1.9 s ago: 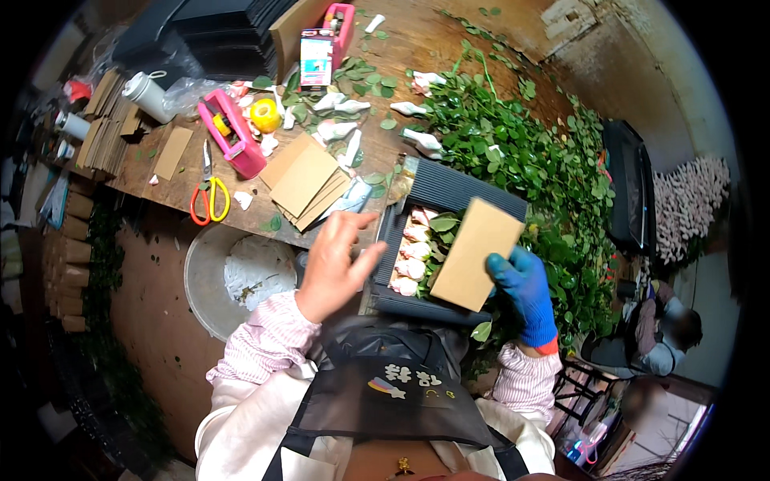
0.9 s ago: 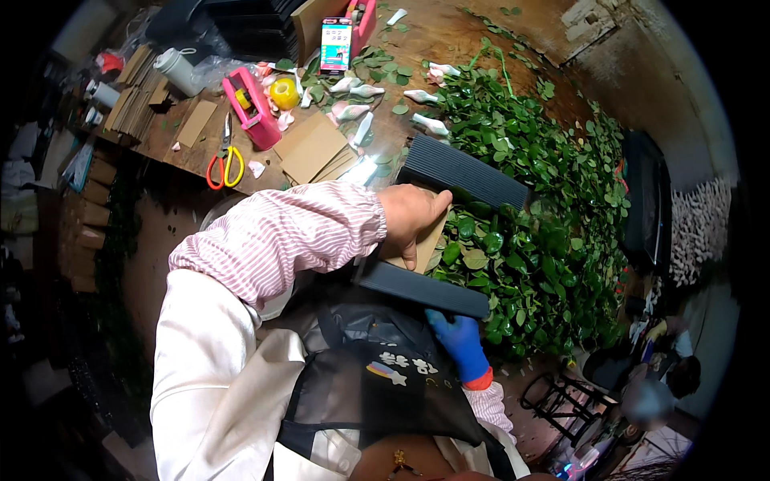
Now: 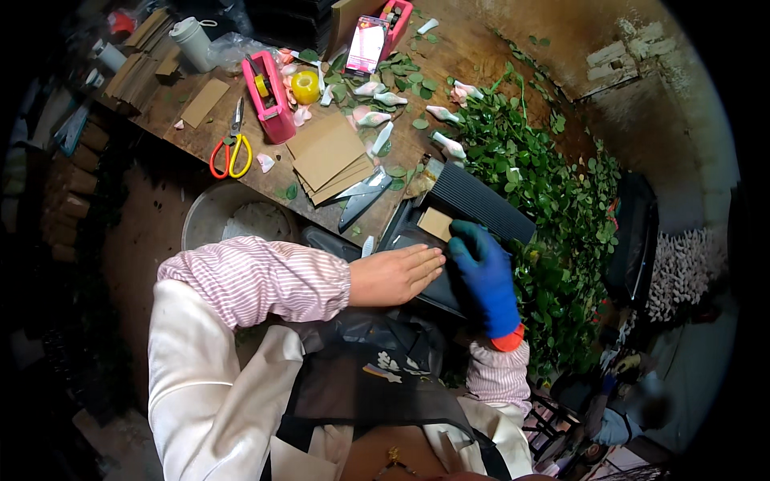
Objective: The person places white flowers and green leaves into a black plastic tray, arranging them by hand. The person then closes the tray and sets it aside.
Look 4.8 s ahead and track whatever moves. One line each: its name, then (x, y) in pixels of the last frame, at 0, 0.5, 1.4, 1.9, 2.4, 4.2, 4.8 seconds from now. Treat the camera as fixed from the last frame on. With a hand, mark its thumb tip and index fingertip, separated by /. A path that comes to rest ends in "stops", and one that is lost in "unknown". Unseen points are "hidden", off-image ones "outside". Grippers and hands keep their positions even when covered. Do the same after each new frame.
rose bouquet in black corrugated wrap: (463, 247) (451, 248) (449, 252) (441, 251) (441, 251) (437, 248) (468, 263)
dark gray stapler: (363, 198) (363, 198) (363, 198) (370, 191) (384, 227) (399, 196) (383, 294)
left hand: (412, 284)/(438, 264) (413, 288)/(434, 268) (405, 244)/(399, 250) (362, 217)/(355, 182) (353, 258)/(370, 222) (384, 178)/(388, 172) (399, 332)/(413, 261)
right hand: (453, 245)/(459, 224) (458, 267)/(450, 242) (456, 281)/(435, 253) (452, 292)/(436, 261) (455, 293)/(435, 259) (457, 294)/(438, 261) (375, 318)/(414, 256)

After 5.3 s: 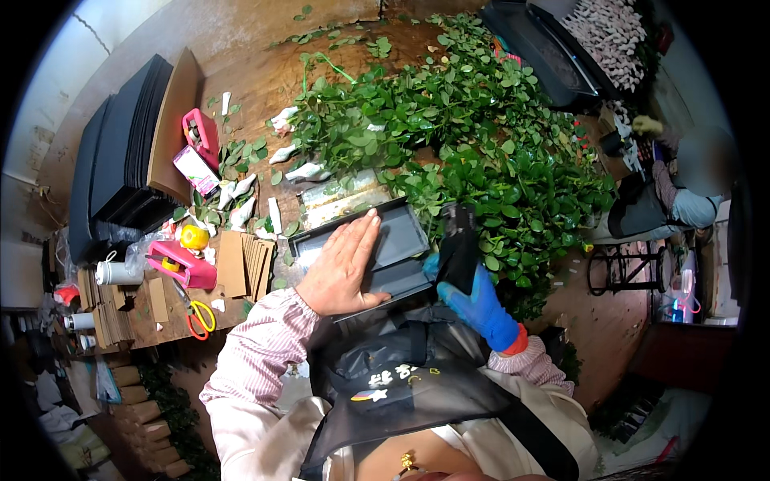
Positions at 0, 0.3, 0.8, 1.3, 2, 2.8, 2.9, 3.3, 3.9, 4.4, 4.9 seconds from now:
rose bouquet in black corrugated wrap: (373, 255) (370, 254) (370, 254) (369, 253) (365, 261) (373, 239) (366, 244) (363, 259) (351, 262) (349, 262) (363, 255)
dark gray stapler: (457, 247) (452, 204) (445, 276) (463, 253) (377, 254) (292, 254) stops
left hand: (385, 296)/(377, 221) (384, 289)/(383, 237) unknown
right hand: (439, 288)/(442, 254) (448, 244)/(452, 213) (461, 308)/(462, 261) (462, 291)/(474, 245) (444, 305)/(441, 276) (464, 252)/(465, 228) (485, 242)/(483, 218) (391, 295)/(381, 293) (373, 296)/(366, 291) (388, 287)/(380, 285) (404, 287)/(393, 284)

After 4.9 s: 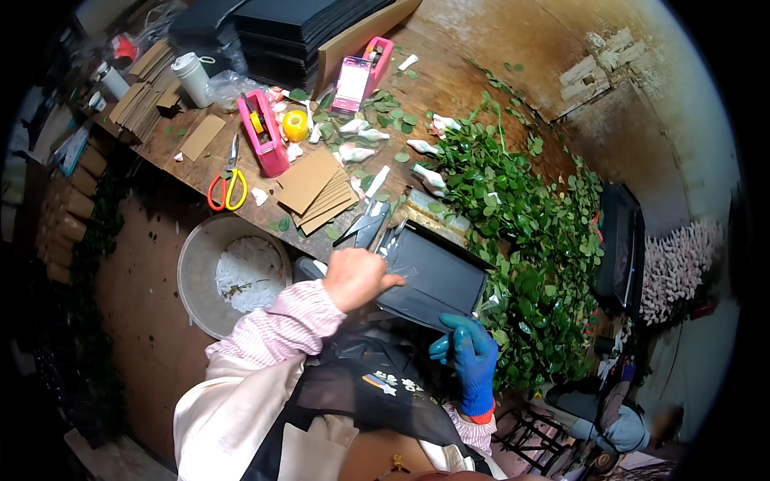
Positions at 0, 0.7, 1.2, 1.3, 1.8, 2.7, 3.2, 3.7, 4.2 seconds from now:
rose bouquet in black corrugated wrap: (433, 279) (438, 267) (438, 267) (438, 267) (436, 292) (403, 266) (462, 277) (488, 457) (558, 480)
left hand: (402, 284)/(371, 281) (290, 185)/(298, 192) (276, 162)/(280, 172) (277, 164)/(280, 174) (488, 278)/(488, 272) (330, 246)/(334, 247) (371, 250)/(388, 251) (446, 454)/(517, 427) (451, 327)/(457, 307)
right hand: (459, 329)/(444, 319) (324, 213)/(318, 204) (302, 211)/(310, 210) (298, 207)/(305, 205) (480, 349)/(465, 341) (389, 331)/(391, 309) (399, 336)/(413, 323) (500, 468)/(501, 444) outside

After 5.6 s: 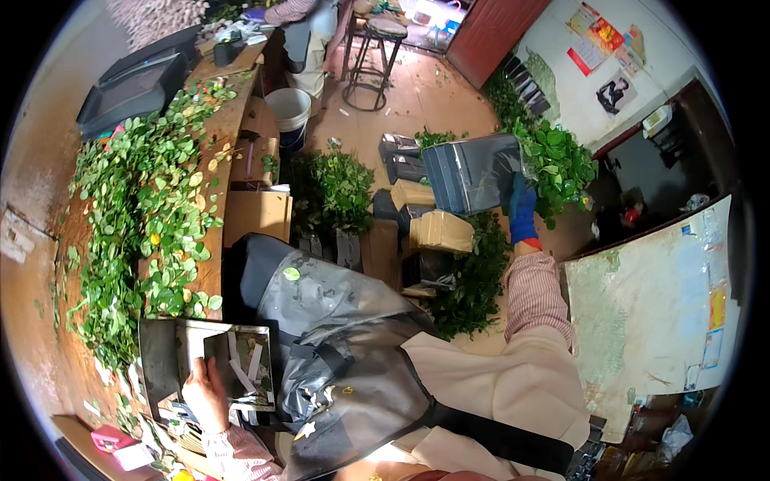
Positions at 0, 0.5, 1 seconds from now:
rose bouquet in black corrugated wrap: (481, 173) (472, 182) (429, 196)
left hand: (208, 362)/(206, 374) (194, 380)/(184, 389) (184, 383)/(170, 390)
right hand: (517, 172)/(515, 169) (497, 180)/(497, 182) (446, 203)/(449, 203)

